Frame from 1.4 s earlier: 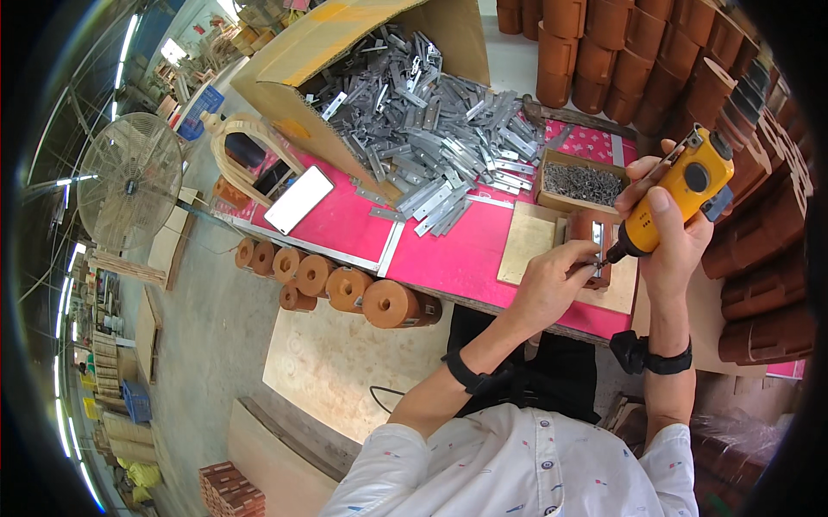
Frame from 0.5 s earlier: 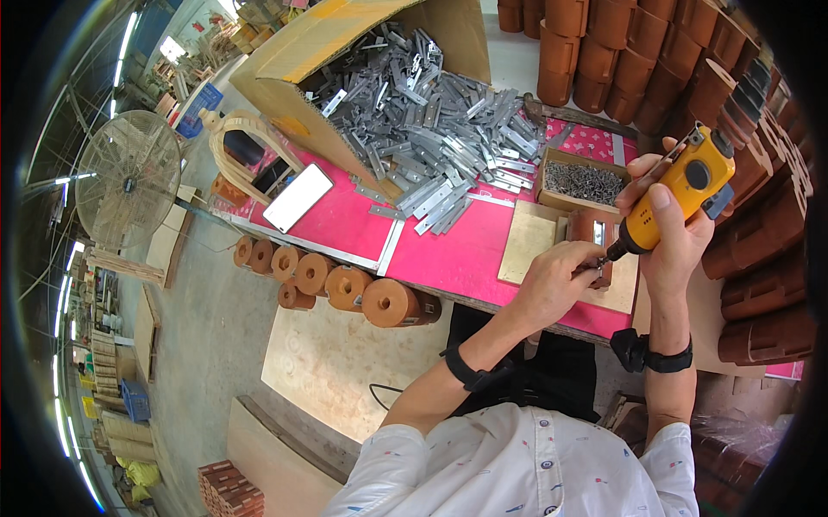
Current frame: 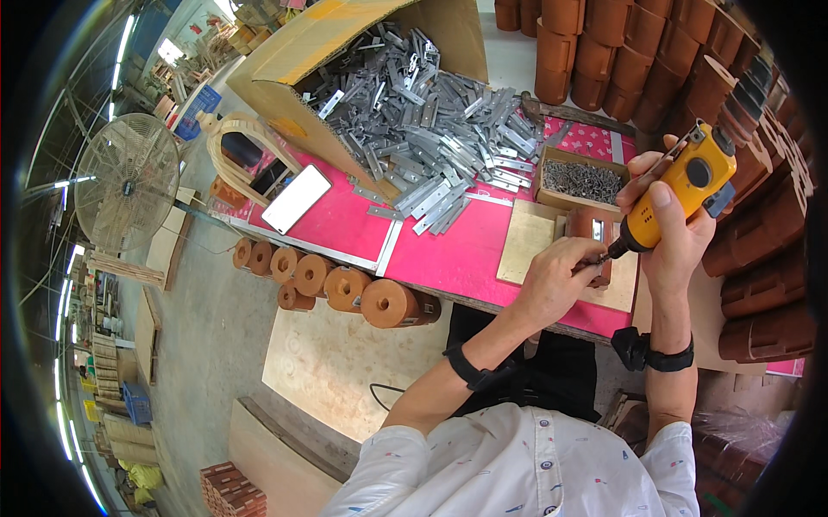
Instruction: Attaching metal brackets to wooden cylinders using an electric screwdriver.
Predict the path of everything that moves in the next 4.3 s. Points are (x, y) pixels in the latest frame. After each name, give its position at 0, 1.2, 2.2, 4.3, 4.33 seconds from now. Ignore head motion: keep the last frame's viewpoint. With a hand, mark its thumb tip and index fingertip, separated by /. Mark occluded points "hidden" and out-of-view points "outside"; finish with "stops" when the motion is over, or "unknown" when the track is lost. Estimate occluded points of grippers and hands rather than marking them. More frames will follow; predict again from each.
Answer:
yellow electric screwdriver: (681, 186) (650, 166) (647, 170) (672, 199) (673, 199)
brown wooden cylinder: (590, 240) (603, 259) (602, 262) (593, 250) (594, 250)
flat metal bracket: (598, 242) (589, 262) stops
left hand: (594, 270)/(596, 246) (582, 259)/(587, 246) (582, 258)/(585, 246) (581, 294)/(582, 206) (581, 294)/(582, 207)
right hand: (658, 184)/(663, 137) (613, 180)/(632, 153) (607, 184)/(629, 154) (629, 204)/(655, 160) (629, 204)/(656, 160)

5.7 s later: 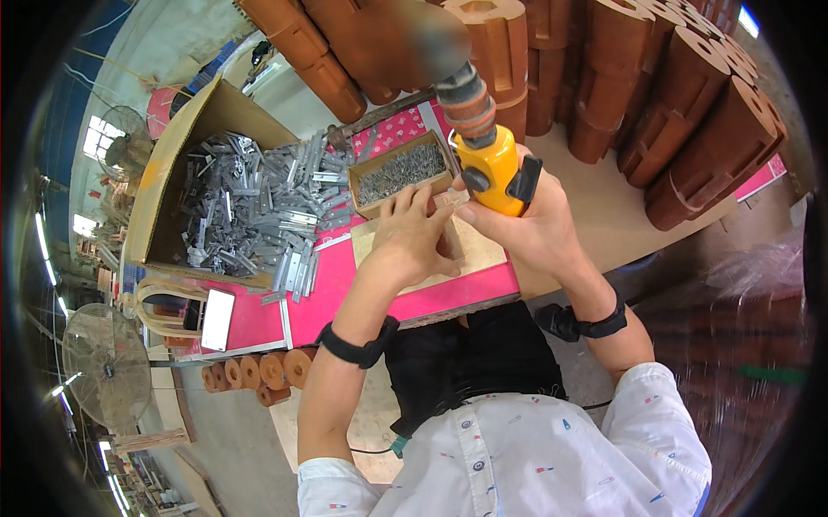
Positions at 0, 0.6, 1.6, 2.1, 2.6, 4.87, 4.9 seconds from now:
yellow electric screwdriver: (492, 171) (480, 188) (504, 195) (509, 197) (498, 199) (483, 183) (483, 184)
brown wooden cylinder: (440, 233) (421, 241) (408, 238) stops
flat metal bracket: hidden hidden hidden (292, 204) (417, 243) stops
left hand: (453, 261)/(449, 198) (426, 279)/(401, 206) (336, 213)/(322, 198) (302, 204)/(298, 199) (433, 286)/(437, 270) (407, 180)/(403, 179) (406, 178)/(401, 178)
right hand: (459, 212)/(470, 148) (452, 225)/(462, 165) (468, 229)/(475, 187) (473, 227)/(481, 185) (464, 230)/(470, 188) (451, 217)/(457, 177) (451, 216)/(457, 176)

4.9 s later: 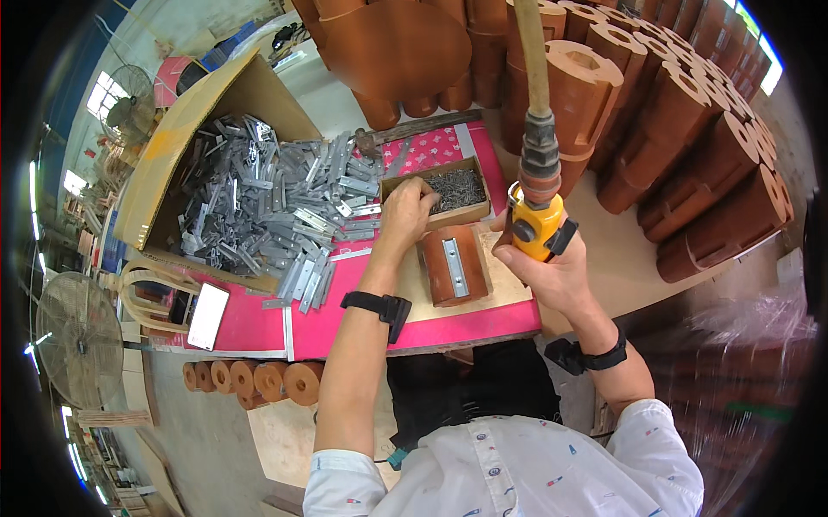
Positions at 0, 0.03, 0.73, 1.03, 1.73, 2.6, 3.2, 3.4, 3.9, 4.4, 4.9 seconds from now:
yellow electric screwdriver: (536, 222) (536, 223) (484, 136) (458, 142) (451, 147) (433, 151) (427, 153) (431, 160) (451, 163) (489, 153) (529, 174)
left hand: (434, 197)/(429, 195) (434, 195)/(428, 193) (437, 262)/(436, 249) (450, 262)/(439, 232) (453, 259)/(446, 237) (444, 252)/(439, 234) (472, 302)/(443, 225) (474, 303)/(438, 225) (475, 304)/(435, 220) (414, 208)/(412, 190) (428, 205)/(425, 200)
right hand: (499, 250)/(511, 211) (499, 250)/(511, 211) (432, 169)/(447, 136) (406, 176)/(422, 145) (402, 179)/(420, 147) (392, 184)/(414, 132) (390, 192)/(418, 128) (389, 201)/(416, 134) (405, 208)/(425, 147) (443, 182)/(458, 141) (484, 197)/(499, 158)

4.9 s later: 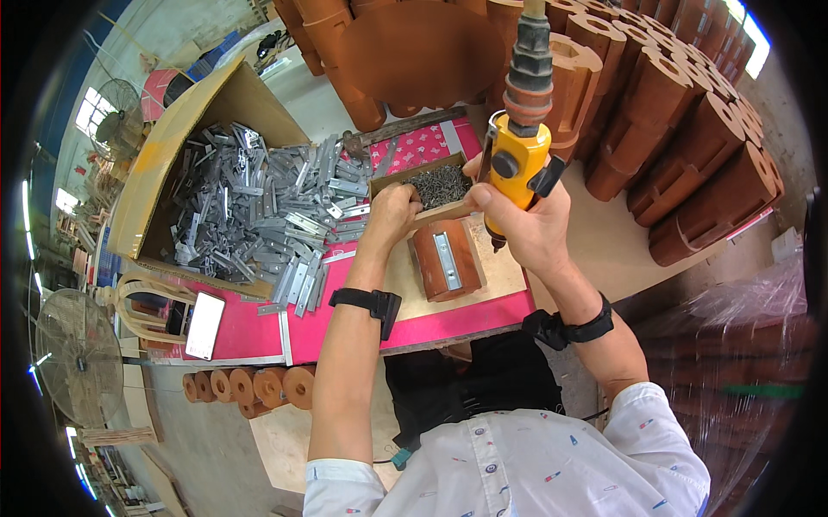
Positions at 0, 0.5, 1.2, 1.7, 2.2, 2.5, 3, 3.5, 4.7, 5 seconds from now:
yellow electric screwdriver: (515, 168) (513, 167) (447, 167) (442, 172) (440, 172) (426, 164) (427, 174) (420, 177) (441, 196) (432, 196)
brown wooden cylinder: (446, 260) (446, 260) (446, 260) (446, 260) (446, 260) (450, 273) (448, 276) (444, 278) (438, 279) (433, 279)
flat metal bracket: (446, 261) (446, 261) (446, 261) (446, 261) (446, 261) (456, 281) (457, 282) hidden hidden hidden
small metal screw: hidden (395, 190) (432, 281) (448, 277) (449, 274) hidden hidden hidden hidden hidden
left hand: (418, 208)/(415, 203) (396, 194)/(394, 182) (433, 285)/(422, 261) (444, 285)/(434, 256) (446, 282)/(440, 257) (441, 275)/(435, 255) (442, 276)/(436, 262) (442, 276)/(434, 265) (468, 297)/(430, 237) (460, 303)/(427, 240)
right hand: (472, 193)/(484, 154) (471, 196)/(482, 157) (396, 214)/(406, 173) (390, 220)/(403, 175) (394, 218)/(411, 163) (387, 217)/(406, 148) (392, 220)/(405, 176) (388, 228)/(400, 184) (399, 236)/(423, 160) (400, 241)/(421, 164)

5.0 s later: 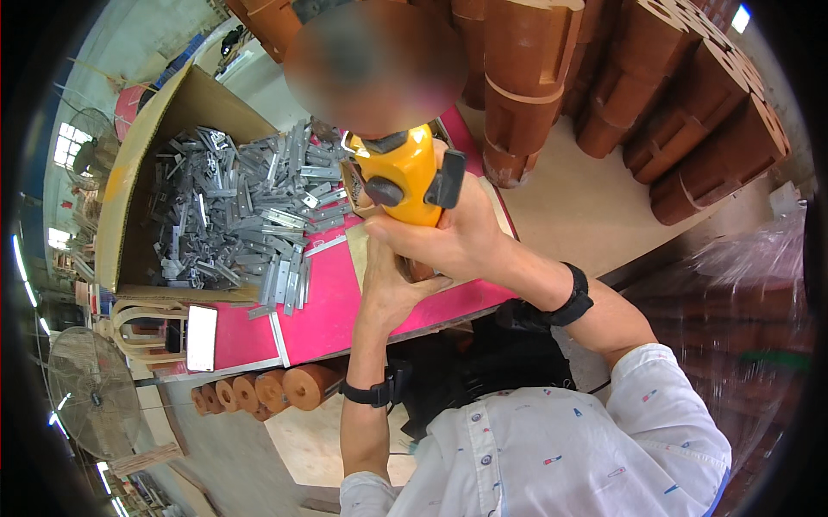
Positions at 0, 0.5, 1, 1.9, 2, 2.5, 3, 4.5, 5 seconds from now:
yellow electric screwdriver: (399, 174) (468, 131) (561, 171) (547, 172) (549, 170) (557, 166) (526, 199) (570, 199) (522, 205)
brown wooden cylinder: (420, 260) (447, 248) (439, 238) (252, 449) (252, 437) (243, 417) stops
brown wooden cylinder: (532, 44) (532, 44) hidden hidden hidden hidden hidden (414, 154) (427, 235)
flat metal bracket: hidden (428, 235) (448, 240) (272, 436) (273, 426) (265, 410) hidden hidden hidden
left hand: (452, 281)/(411, 218) (455, 264)/(440, 191) (476, 272)/(449, 197) (255, 453)/(264, 440) (255, 440)/(267, 430) (247, 416)/(258, 413) (273, 440)/(275, 434) (393, 169)/(331, 125) (426, 227)/(398, 214)
right hand: (369, 231)/(382, 139) (434, 202)/(448, 116) (525, 197)/(524, 155) (523, 184)/(523, 130) (526, 181)/(526, 130) (533, 175)/(536, 132) (485, 224)/(494, 185) (533, 232)/(545, 177) (484, 245)/(490, 193)

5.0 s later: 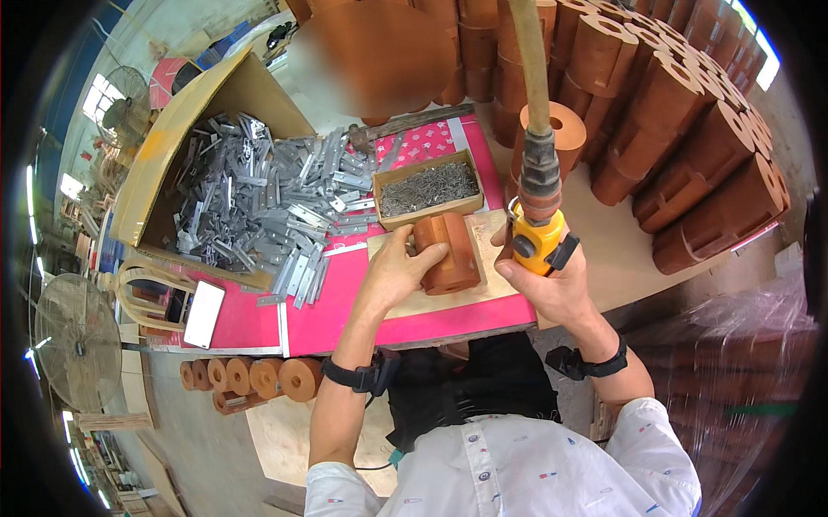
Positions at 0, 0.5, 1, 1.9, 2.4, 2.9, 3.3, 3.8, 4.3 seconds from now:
flat metal bracket: hidden hidden hidden (429, 211) (436, 210) (447, 241) stops
left hand: (445, 247)/(419, 232) (339, 250)/(323, 233) (322, 225)/(320, 205) (439, 219)/(419, 181) (446, 210)/(429, 180) (456, 246)/(441, 220) (428, 206)/(430, 196) (429, 199)/(426, 192) (423, 182)/(415, 181)
right hand: (498, 269)/(510, 223) (508, 261)/(520, 213) (514, 266)/(524, 222) (501, 260)/(510, 229) (498, 259)/(508, 229) (497, 255)/(506, 226) (496, 250)/(505, 219) stops

